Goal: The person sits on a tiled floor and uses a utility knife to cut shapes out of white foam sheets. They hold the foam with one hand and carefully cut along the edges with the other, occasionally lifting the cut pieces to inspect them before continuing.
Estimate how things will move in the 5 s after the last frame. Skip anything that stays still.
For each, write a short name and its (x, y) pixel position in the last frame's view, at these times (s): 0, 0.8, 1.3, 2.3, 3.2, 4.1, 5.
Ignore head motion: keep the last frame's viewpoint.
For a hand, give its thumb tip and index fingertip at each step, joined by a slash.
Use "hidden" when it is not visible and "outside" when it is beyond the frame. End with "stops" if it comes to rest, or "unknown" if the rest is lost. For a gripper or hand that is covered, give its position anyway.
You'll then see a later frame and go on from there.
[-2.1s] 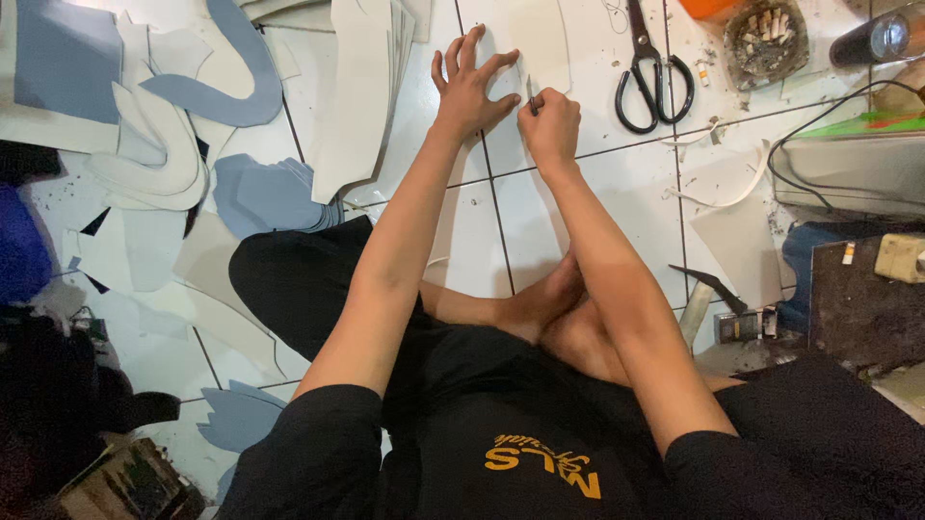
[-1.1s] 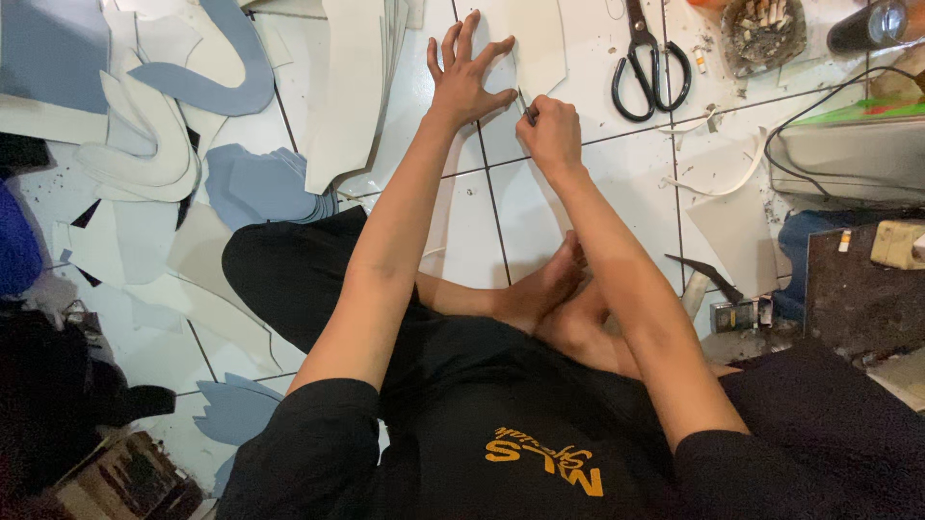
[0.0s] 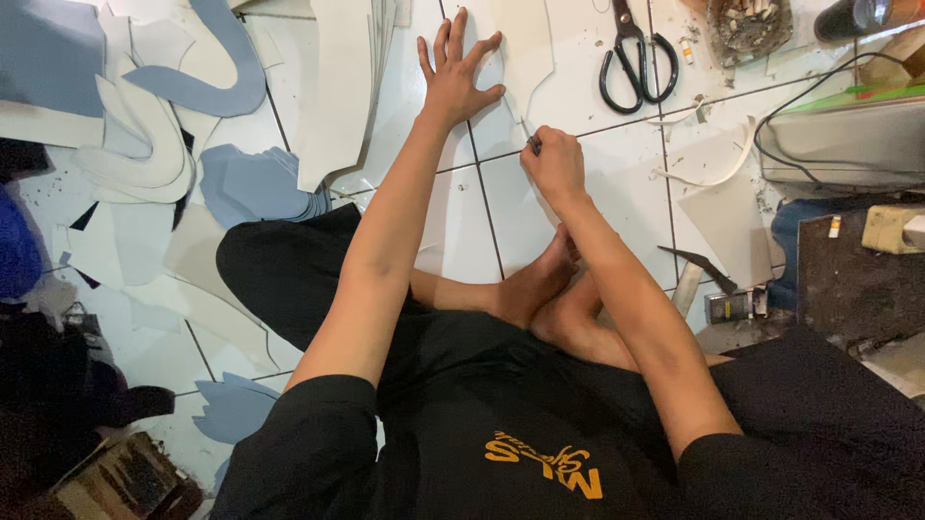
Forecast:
black utility knife: (532, 140) (580, 157) (580, 157) (580, 157) (580, 157) (580, 157) (568, 157)
curved white foam piece: (520, 35) (484, 27) (477, 223) (493, 225) (128, 228) (295, 224) (211, 327)
curved white foam piece: (341, 75) (341, 75) (341, 75) (341, 75) (341, 75) (341, 75) (329, 35)
thin white foam strip: hidden hidden hidden (515, 187) (695, 173) (717, 128) (717, 128)
left hand: (498, 93)/(500, 41) (445, 98)/(435, 86) (448, 176)/(452, 160) (476, 205)/(472, 195) outside (316, 243)/(296, 235) (372, 84)/(292, 59)
right hand: (532, 146)/(540, 152) (576, 136)/(591, 127) (487, 174)/(490, 164) (539, 171)/(541, 175) (688, 140)/(699, 128) (405, 254)/(397, 230) (557, 172)/(576, 153)

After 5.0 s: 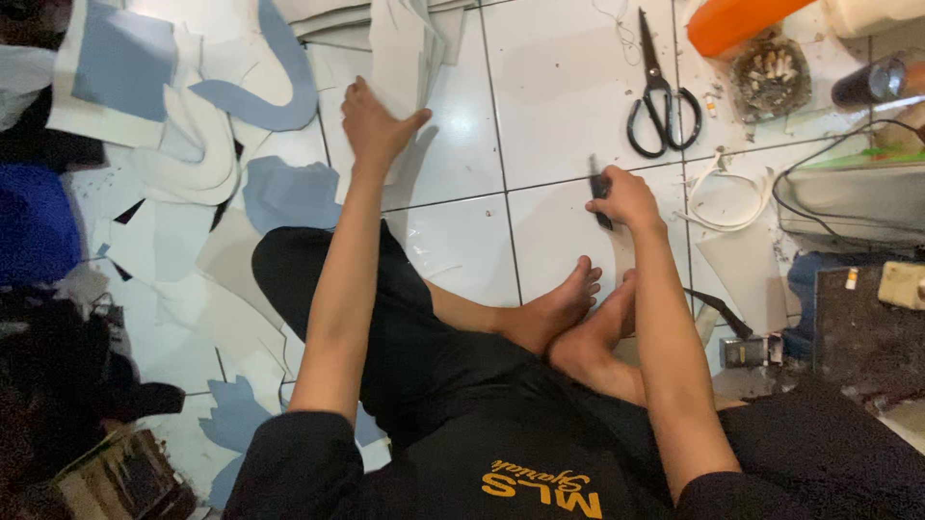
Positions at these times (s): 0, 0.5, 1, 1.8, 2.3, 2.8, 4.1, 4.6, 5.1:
black utility knife: (598, 194) (544, 80) outside (586, 100) (585, 70) (534, 58) stops
curved white foam piece: (396, 65) (372, 64) (464, 130) (541, 123) (559, 117) (543, 109) (533, 115) stops
left hand: (422, 111)/(351, 84) (403, 103)/(339, 89) (502, 166)/(435, 150) (509, 110)/(503, 92) (524, 87)/(527, 56) (524, 78)/(526, 57) stops
right hand: (586, 206)/(605, 190) (531, 97)/(531, 100) outside (561, 112)/(586, 101) (578, 78)/(586, 77) (532, 69)/(537, 80) stops

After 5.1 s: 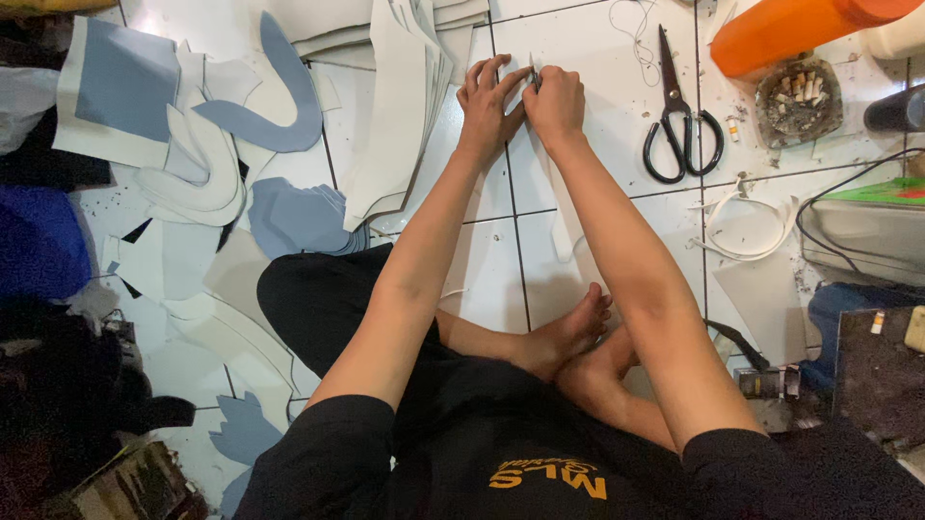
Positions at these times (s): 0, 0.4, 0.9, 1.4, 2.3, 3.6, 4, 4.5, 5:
black utility knife: (535, 78) (535, 82) (536, 90) (540, 107) (541, 92) (553, 75) (550, 74) stops
curved white foam piece: (538, 150) (539, 152) (540, 154) (542, 160) (550, 158) (552, 133) stops
left hand: (528, 98)/(532, 73) (527, 101)/(530, 72) (528, 101)/(530, 73) (521, 102)/(529, 75) (531, 106)/(523, 60) (540, 123)/(537, 90) stops
right hand: (539, 89)/(542, 95) (538, 92)/(542, 98) (538, 101)/(544, 108) (542, 116)/(545, 124) (541, 101)/(545, 112) (549, 81)/(553, 83) stops

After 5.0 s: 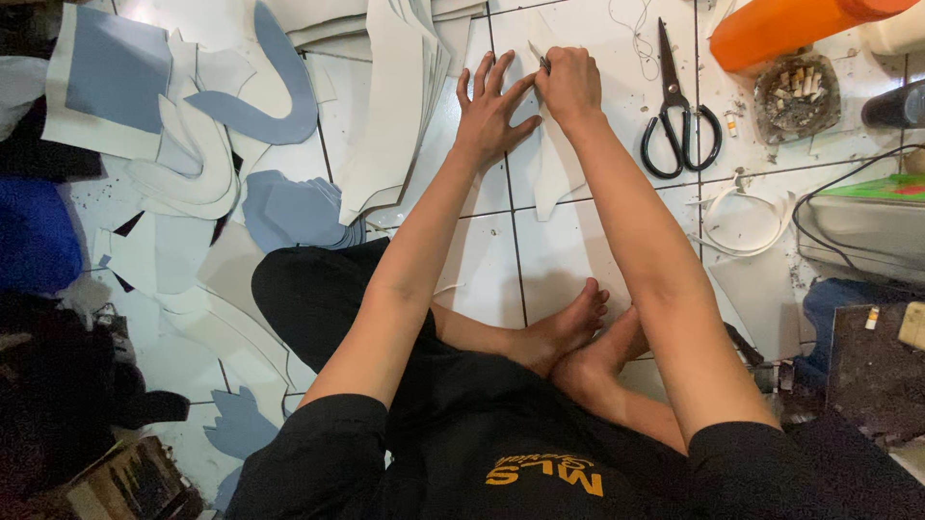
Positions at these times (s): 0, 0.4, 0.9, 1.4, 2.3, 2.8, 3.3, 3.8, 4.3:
black utility knife: (542, 61) (546, 62) (545, 62) (545, 62) (548, 70) (545, 58) (548, 78) (549, 100) (549, 98)
curved white foam piece: (548, 118) (549, 118) (550, 119) (549, 117) (549, 121) (548, 107) (557, 64) stops
right hand: (548, 70)/(554, 77) (549, 69)/(558, 79) (547, 70)/(553, 76) (547, 71)/(554, 75) (551, 76)/(557, 82) (548, 70)/(556, 78) (551, 90)/(556, 99) (550, 111)/(556, 121) (551, 106)/(556, 119)

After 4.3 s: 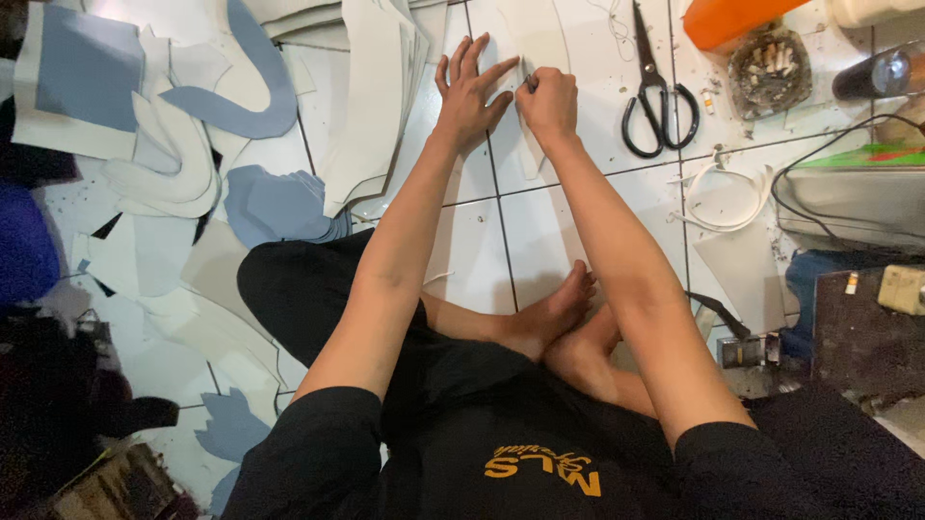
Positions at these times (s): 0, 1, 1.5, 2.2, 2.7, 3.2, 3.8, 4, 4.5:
black utility knife: (529, 81) (532, 116) (531, 107) (540, 119) (538, 136) (534, 154) (541, 149) (540, 151) (544, 156)
curved white foam piece: (541, 51) (542, 67) (541, 62) (543, 65) (544, 72) stops
left hand: (511, 94)/(518, 60) (510, 97)/(518, 66) (518, 109)/(519, 79) (523, 110)/(525, 87) (523, 113)/(525, 87) (524, 114)/(524, 88) (526, 123)/(529, 79) (524, 124)/(529, 80) (519, 132)/(529, 79)
right hand: (531, 89)/(537, 102) (532, 119)/(538, 131) (531, 114)/(540, 125) (540, 125)/(546, 135) (538, 137)/(545, 151) (530, 153)/(533, 167) (545, 151)/(549, 158) (542, 153)/(547, 162) (537, 153)/(546, 163)

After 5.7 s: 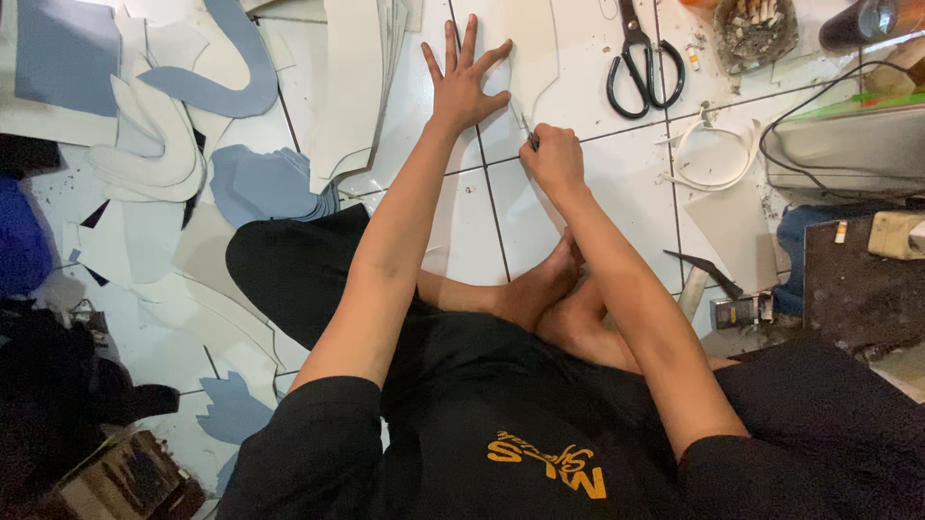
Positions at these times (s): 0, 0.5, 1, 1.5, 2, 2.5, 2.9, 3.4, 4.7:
black utility knife: (532, 137) (589, 116) (592, 168) (592, 168) (592, 168) (592, 168) (592, 168) (592, 168) hidden
curved white foam piece: (526, 38) (522, 28) (445, 35) (481, 242) (466, 190) (484, 196) (465, 183) (468, 195) (385, 102)
thin white foam strip: hidden hidden hidden hidden hidden hidden (503, 178) (512, 179) (708, 56)
left hand: (502, 97)/(511, 44) (528, 117)/(494, 78) (421, 77)/(409, 54) (462, 209)/(454, 193) (473, 219)/(478, 217) (483, 199)/(482, 191) (432, 170)/(428, 169) (465, 183)/(483, 197) (325, 155)/(338, 127)
right hand: (534, 146)/(542, 152) (577, 120)/(584, 119) (566, 98)/(586, 92) (474, 196)/(468, 191) (482, 205)/(483, 206) (498, 182)/(503, 183) (541, 163)/(531, 122) (487, 169)/(489, 160) (579, 75)/(521, 113)

